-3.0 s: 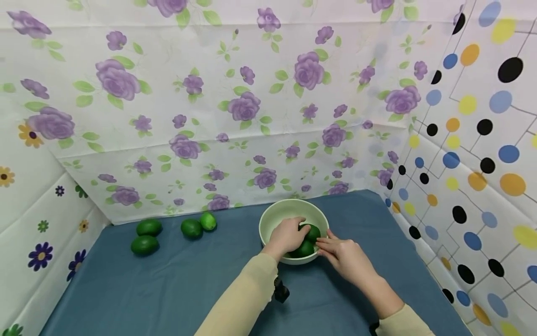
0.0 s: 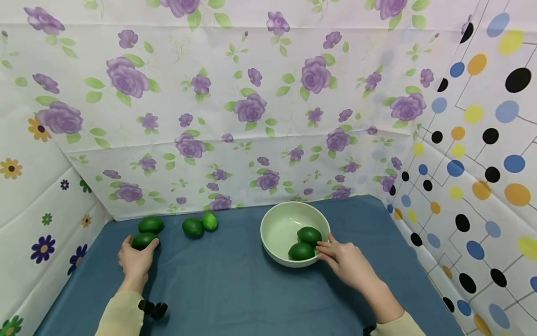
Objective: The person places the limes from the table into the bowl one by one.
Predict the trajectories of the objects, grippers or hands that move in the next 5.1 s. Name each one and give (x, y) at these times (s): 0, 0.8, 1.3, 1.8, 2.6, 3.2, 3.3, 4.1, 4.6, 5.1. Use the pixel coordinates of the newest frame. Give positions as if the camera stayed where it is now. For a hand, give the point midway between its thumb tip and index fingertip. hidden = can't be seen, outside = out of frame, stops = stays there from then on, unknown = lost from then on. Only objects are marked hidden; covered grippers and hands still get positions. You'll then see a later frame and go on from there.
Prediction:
dark green lime: (144, 241) (144, 240) (144, 239) (144, 240) (142, 242) (138, 243) (140, 243) (157, 236) (176, 232) (195, 227)
left hand: (141, 235) (141, 232) (142, 232) (142, 233) (139, 235) (135, 236) (136, 235) (151, 229) (174, 224) (195, 220)

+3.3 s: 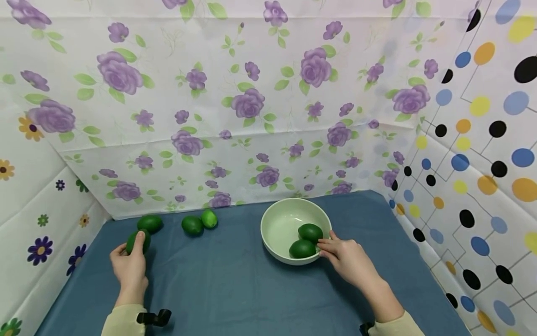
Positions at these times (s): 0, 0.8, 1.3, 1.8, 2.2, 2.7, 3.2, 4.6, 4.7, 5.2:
dark green lime: (138, 243) (155, 236) (175, 232) (194, 226) (214, 225) (233, 223) (248, 223) (266, 224) (269, 224) (278, 222)
left hand: (134, 234) (150, 228) (173, 223) (195, 219) (214, 218) (234, 216) (248, 216) (268, 217) (270, 217) (279, 217)

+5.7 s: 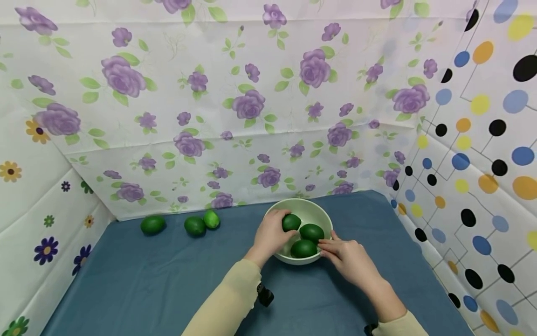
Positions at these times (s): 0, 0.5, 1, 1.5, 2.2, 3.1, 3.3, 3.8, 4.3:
left hand: (290, 219) (289, 218) (290, 217) (289, 217) (289, 216) (289, 216) (289, 216) (289, 213) (278, 210)

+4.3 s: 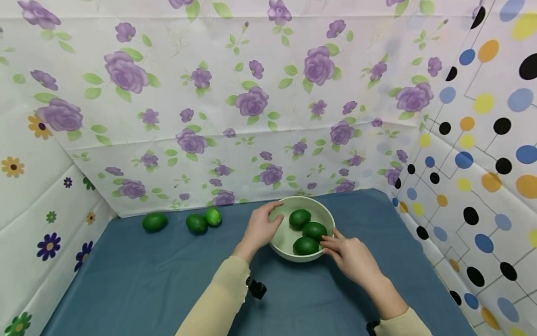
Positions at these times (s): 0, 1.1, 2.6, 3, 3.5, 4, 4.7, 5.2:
left hand: (281, 208) (249, 221) (192, 227) (178, 221) (197, 219) (198, 222) (197, 228) (197, 228)

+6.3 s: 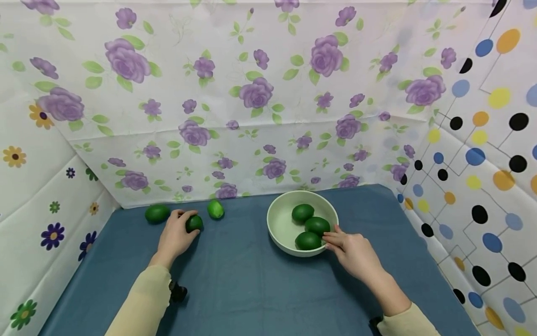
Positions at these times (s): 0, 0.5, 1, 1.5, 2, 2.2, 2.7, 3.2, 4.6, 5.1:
dark green lime: (193, 224) (195, 226) (202, 227) (214, 228) (225, 230) (229, 231) (234, 231) (241, 229) (271, 228) (276, 226)
left hand: (197, 220) (199, 221) (206, 223) (218, 224) (229, 227) (232, 228) (238, 228) (244, 226) (274, 225) (279, 224)

